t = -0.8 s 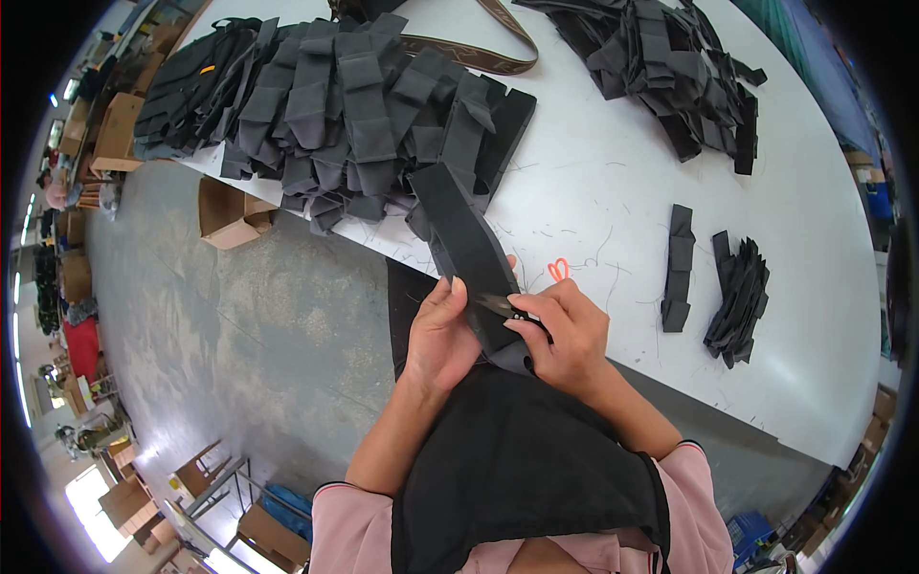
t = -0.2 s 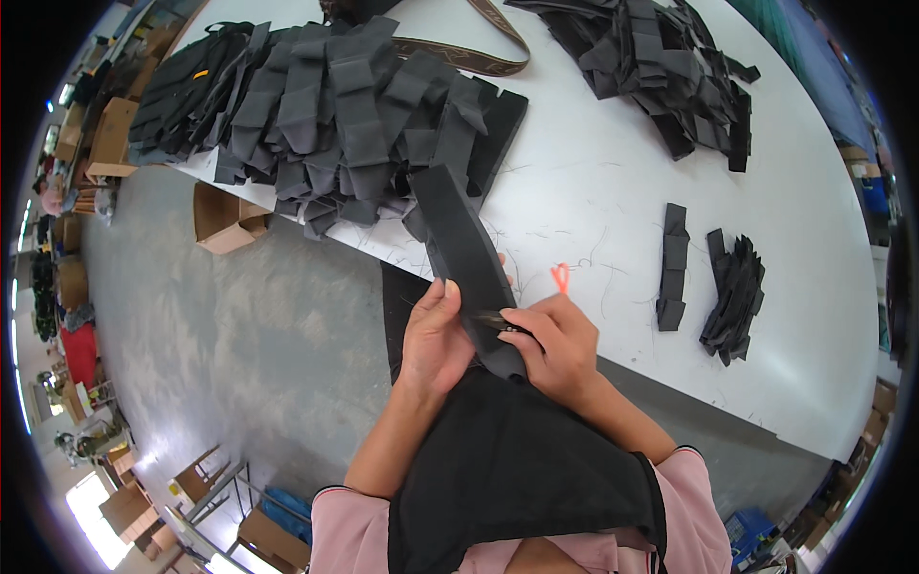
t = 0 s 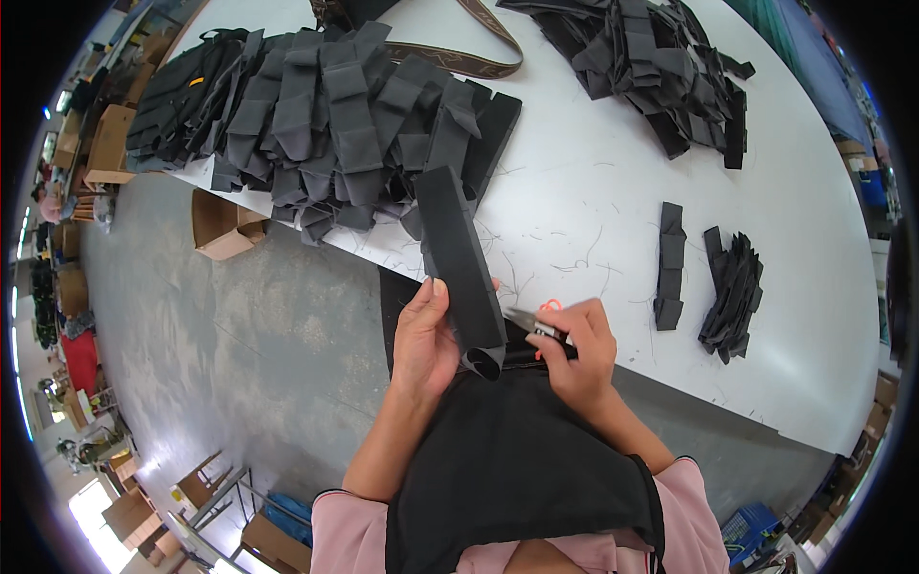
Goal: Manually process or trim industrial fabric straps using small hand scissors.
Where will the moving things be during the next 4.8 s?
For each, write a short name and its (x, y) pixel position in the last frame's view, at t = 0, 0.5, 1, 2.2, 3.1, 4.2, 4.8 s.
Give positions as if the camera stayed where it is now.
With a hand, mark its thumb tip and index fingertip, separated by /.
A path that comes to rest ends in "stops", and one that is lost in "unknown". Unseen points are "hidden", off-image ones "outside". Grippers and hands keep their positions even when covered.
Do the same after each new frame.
dark gray fabric strap: (459, 267) (472, 277) (479, 290) (450, 295) (453, 293) (457, 309) (460, 316)
small thread snips with orange loop: (543, 329) (539, 322) (537, 325) (470, 346) (474, 342) (538, 301) (528, 301)
left hand: (439, 279)/(464, 266) (451, 284)/(477, 276) (458, 290)/(475, 286) (456, 293)/(468, 323) (453, 291)/(466, 321) (453, 302)/(467, 297) (458, 305)/(473, 299)
right hand: (530, 333)/(538, 316) (537, 325)/(542, 310) (542, 330)/(543, 316) (475, 350)/(475, 333) (470, 350)/(468, 333) (523, 311)/(529, 279) (528, 311)/(526, 285)

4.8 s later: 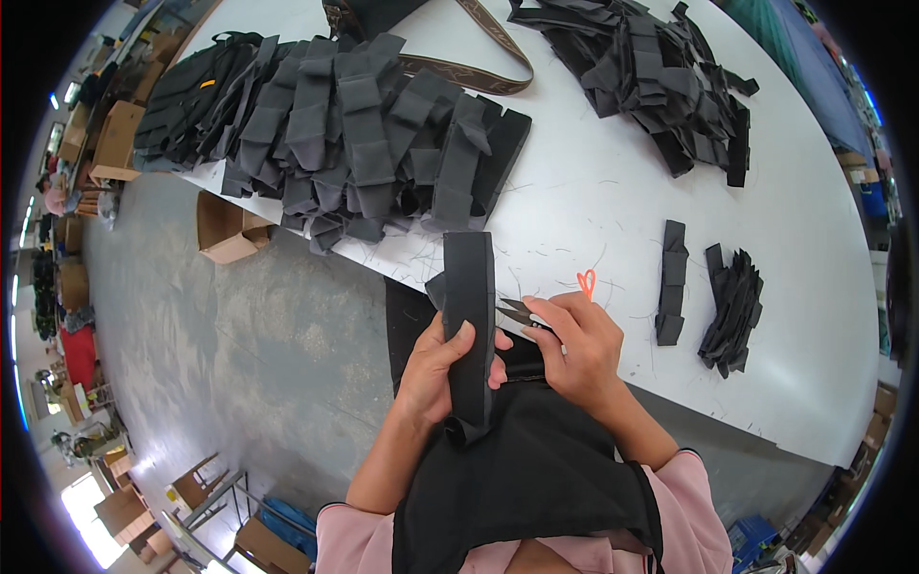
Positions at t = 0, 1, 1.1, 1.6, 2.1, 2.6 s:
dark gray fabric strap: (468, 330) (471, 338) (472, 335) (480, 338) (484, 343) (499, 351)
small thread snips with orange loop: (534, 317) (536, 314) (546, 315) (536, 320) (514, 317) (549, 276)
left hand: (466, 319)/(480, 314) (469, 324)/(481, 320) (471, 323)/(481, 319) (486, 329)/(492, 320) (488, 339)/(499, 320) (498, 351)/(507, 317)
right hand: (534, 326)/(533, 302) (538, 321)/(536, 301) (540, 322)/(540, 301) (525, 323)/(529, 305) (516, 323)/(519, 308) (520, 297)/(524, 285)

